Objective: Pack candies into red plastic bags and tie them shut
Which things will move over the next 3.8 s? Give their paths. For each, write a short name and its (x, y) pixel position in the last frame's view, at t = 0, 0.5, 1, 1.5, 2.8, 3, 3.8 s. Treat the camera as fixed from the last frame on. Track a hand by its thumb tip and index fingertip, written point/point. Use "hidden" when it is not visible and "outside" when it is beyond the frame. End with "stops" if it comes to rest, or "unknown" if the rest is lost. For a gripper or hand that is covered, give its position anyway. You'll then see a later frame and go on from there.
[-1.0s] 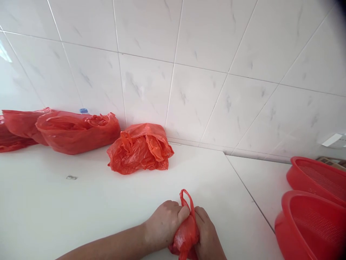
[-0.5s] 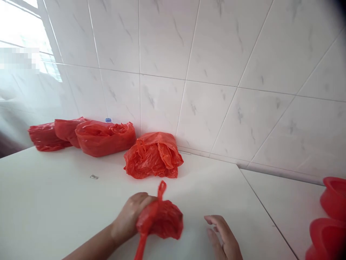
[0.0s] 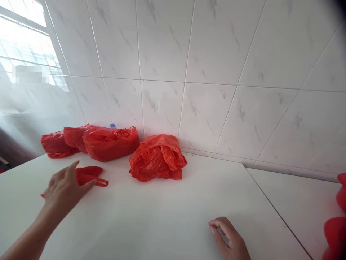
knotted red plastic bag: (81, 178) (63, 184) stops
red plastic candy bag: hidden hidden hidden (182, 163) (174, 180) (180, 186) (214, 219)
red bag stuffed with spare bags: (158, 158) (158, 158) (165, 159) (165, 158) (161, 151) (159, 152) (159, 155)
left hand: (94, 173)/(79, 160) (155, 170)/(154, 155) (161, 175)/(165, 164) (173, 178)/(177, 174) (164, 160)/(163, 153) (162, 159)/(160, 152) (180, 188)/(184, 180)
right hand: (212, 226)/(210, 230) (173, 210)/(168, 193) (173, 175)/(171, 174) (182, 173)/(181, 163) (174, 195)/(174, 199) unknown

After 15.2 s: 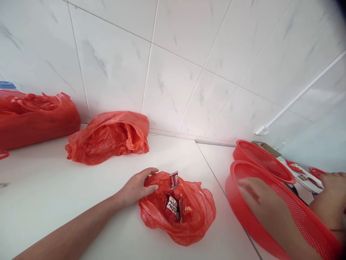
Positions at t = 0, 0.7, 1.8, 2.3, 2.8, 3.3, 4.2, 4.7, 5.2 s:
red plastic candy bag: (177, 207) (181, 192) (196, 188) (188, 229) (188, 215) (190, 216) (180, 201) (178, 203) (176, 205)
handful of wrapped candies: (173, 207) (174, 203) hidden (188, 223) hidden hidden hidden hidden hidden
left hand: (156, 186)/(158, 172) (153, 169)/(153, 161) (154, 143)/(150, 131) (203, 172)/(199, 154) (186, 173)/(188, 178) (188, 164)/(179, 175) (179, 214)/(175, 191) unknown
right hand: (234, 191)/(232, 188) (217, 167)/(214, 175) (239, 148)/(232, 152) (183, 178)/(177, 172) (201, 158)/(183, 164) (199, 180)/(182, 180) (193, 155)/(189, 147) unknown

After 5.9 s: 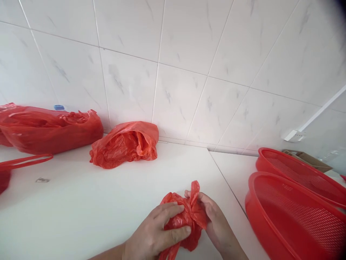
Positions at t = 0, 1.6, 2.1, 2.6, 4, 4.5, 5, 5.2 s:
red plastic candy bag: (183, 219) (33, 189) (17, 188) stops
empty red plastic bag: hidden hidden hidden (144, 171) (193, 191) (202, 174) (190, 187) (195, 186)
crumpled red plastic bag: hidden hidden hidden hidden (156, 165) (134, 160) (132, 170) (132, 170)
red bag stuffed with spare bags: (125, 144) (125, 144) (125, 144) (137, 150) (131, 138) stops
left hand: outside/(193, 231) (32, 189)/(33, 173) (124, 163)/(123, 145) (133, 180)/(138, 178) (157, 170)/(160, 165) (137, 159)/(137, 155) (170, 183)/(171, 163) (174, 192)/(184, 180)

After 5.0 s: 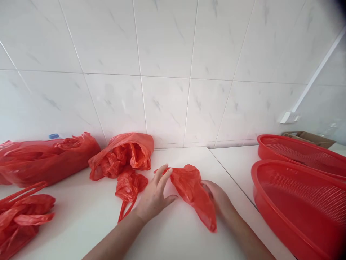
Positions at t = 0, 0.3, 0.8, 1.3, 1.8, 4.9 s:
empty red plastic bag: (194, 191) (198, 188) (189, 184) (186, 175) (195, 180) (189, 205)
left hand: (172, 191)/(169, 170) (178, 199)/(185, 185) (170, 189)/(172, 193) (155, 176)/(158, 176) (174, 194)/(172, 199) (188, 226)/(187, 217)
right hand: (207, 187)/(200, 187) (217, 182)/(213, 178) (190, 203)/(185, 201) (207, 192)/(205, 182) (194, 196)/(190, 190) (204, 210)/(209, 211)

